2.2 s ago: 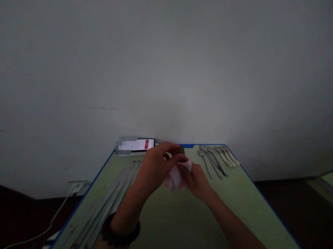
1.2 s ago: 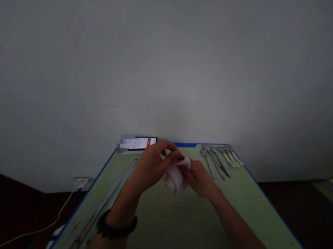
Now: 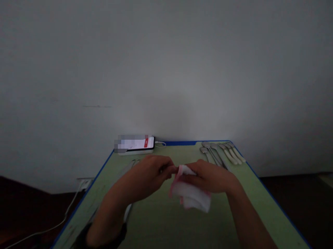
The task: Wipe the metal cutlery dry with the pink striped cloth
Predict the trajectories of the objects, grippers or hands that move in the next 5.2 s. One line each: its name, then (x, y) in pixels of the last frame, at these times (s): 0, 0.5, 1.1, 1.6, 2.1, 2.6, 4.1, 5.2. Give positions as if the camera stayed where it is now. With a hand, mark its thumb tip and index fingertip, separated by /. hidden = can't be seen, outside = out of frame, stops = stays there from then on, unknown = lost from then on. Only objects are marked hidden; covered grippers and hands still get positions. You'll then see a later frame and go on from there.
pink and white striped cloth: (190, 191) (201, 184) (215, 183) (203, 174) (214, 174) (218, 176) stops
metal table knife: (176, 170) (181, 169) (182, 166) (182, 155) (182, 157) stops
left hand: (175, 170)/(171, 179) (164, 165)/(159, 177) (147, 159)/(140, 173) (149, 143)/(153, 141) (147, 154)/(155, 145) (147, 155)/(156, 147) (147, 157)/(156, 149) (149, 156)/(157, 149)
right hand: (182, 180)/(183, 184) (192, 175)/(193, 182) (205, 169)/(204, 179) (198, 163)/(196, 170) (207, 162)/(201, 165) (210, 163)/(207, 172) stops

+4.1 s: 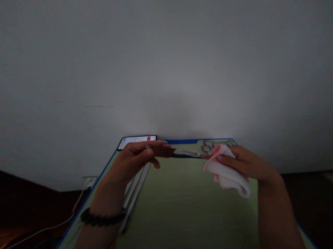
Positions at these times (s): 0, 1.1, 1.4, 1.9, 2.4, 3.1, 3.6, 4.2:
pink and white striped cloth: (226, 172) (226, 170) (226, 170) (227, 171) (226, 170) (211, 181) (214, 180) (218, 181)
left hand: (154, 152)/(163, 144) (156, 151)/(164, 144) (155, 151)/(163, 144) (156, 151)/(164, 145) (157, 151)/(164, 146) (173, 157)/(177, 151) (171, 150)/(175, 147) (170, 150)/(173, 147)
right hand: (218, 159)/(214, 168) (217, 157)/(215, 166) (218, 157)/(215, 166) (218, 157)/(215, 166) (218, 157)/(214, 165) (202, 168)/(202, 173) (204, 166)/(199, 171) (206, 167)/(208, 176)

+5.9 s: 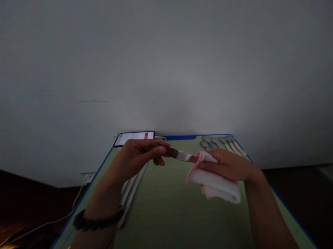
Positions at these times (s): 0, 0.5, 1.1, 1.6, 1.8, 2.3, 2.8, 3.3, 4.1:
pink and white striped cloth: (212, 180) (213, 180) (212, 180) (212, 180) (212, 181) (201, 183) (213, 174) (196, 171) (195, 168)
metal table knife: (186, 157) (186, 157) (186, 157) (186, 157) (186, 157) (182, 161) (175, 151) (183, 150) (184, 145)
left hand: (165, 150)/(171, 147) (165, 150)/(171, 147) (165, 150)/(170, 147) (165, 148)/(172, 146) (165, 148)/(172, 146) (173, 160)/(181, 158) (139, 142)/(142, 140) (172, 146)/(175, 144) (182, 141)/(183, 140)
right hand: (199, 167)/(202, 174) (199, 168)/(203, 174) (199, 167)/(200, 172) (199, 168)/(203, 174) (199, 168)/(204, 175) (191, 172)/(195, 177) (205, 164)/(197, 163) (190, 159)/(189, 167) (191, 156)/(189, 162)

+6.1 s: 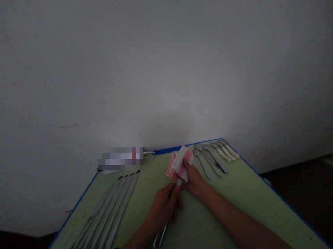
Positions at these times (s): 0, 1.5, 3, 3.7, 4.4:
pink and white striped cloth: (180, 165) (190, 159) (178, 163) (183, 167) (184, 166)
left hand: (182, 187)/(184, 194) (179, 207)/(183, 207) (174, 199)/(173, 185) (179, 207)/(180, 189) (171, 197)/(174, 185)
right hand: (183, 159)/(179, 164) (194, 154)/(188, 157) (187, 159)/(184, 157) (189, 155)/(183, 158) (190, 154)/(185, 154)

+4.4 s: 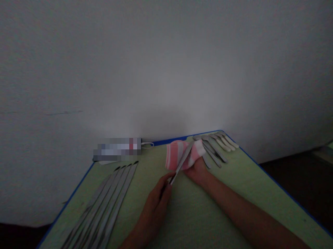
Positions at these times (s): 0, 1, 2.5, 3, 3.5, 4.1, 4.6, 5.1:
pink and white striped cloth: (184, 155) (176, 159) (183, 151) (179, 154) (174, 157) (187, 149) (174, 158) (185, 151)
metal table knife: (177, 171) (177, 180) (180, 181) (175, 180) (175, 180) (180, 180) (173, 179) (181, 179)
left hand: (171, 185)/(173, 174) (177, 193)/(177, 177) (178, 195)/(179, 181) (176, 193)/(176, 178) (176, 193)/(177, 178) (176, 197)/(178, 182) (175, 190)/(175, 176) (172, 209)/(176, 206)
right hand: (190, 144)/(185, 143) (183, 149)/(179, 152) (188, 145)/(184, 146) unknown

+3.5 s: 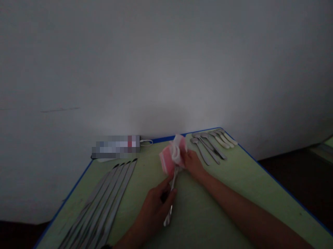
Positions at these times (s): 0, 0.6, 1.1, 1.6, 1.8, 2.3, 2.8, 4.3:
pink and white striped cloth: (173, 154) (186, 146) (173, 155) (184, 148) (182, 149) (173, 158) (163, 169) (163, 164)
metal table knife: (174, 177) (178, 176) (172, 176) (180, 176) (181, 175) (177, 174) (167, 156) (169, 158)
left hand: (175, 190)/(175, 175) (174, 193)/(177, 179) (173, 187)/(173, 173) (171, 205)/(175, 202) (178, 203)/(181, 196) (176, 187)/(177, 198) (175, 183)/(176, 192) (173, 181)/(175, 200)
right hand: (181, 148)/(180, 158) (191, 142)/(187, 145) (180, 148)/(176, 154) (190, 143)/(186, 144) (188, 143)/(184, 148) unknown

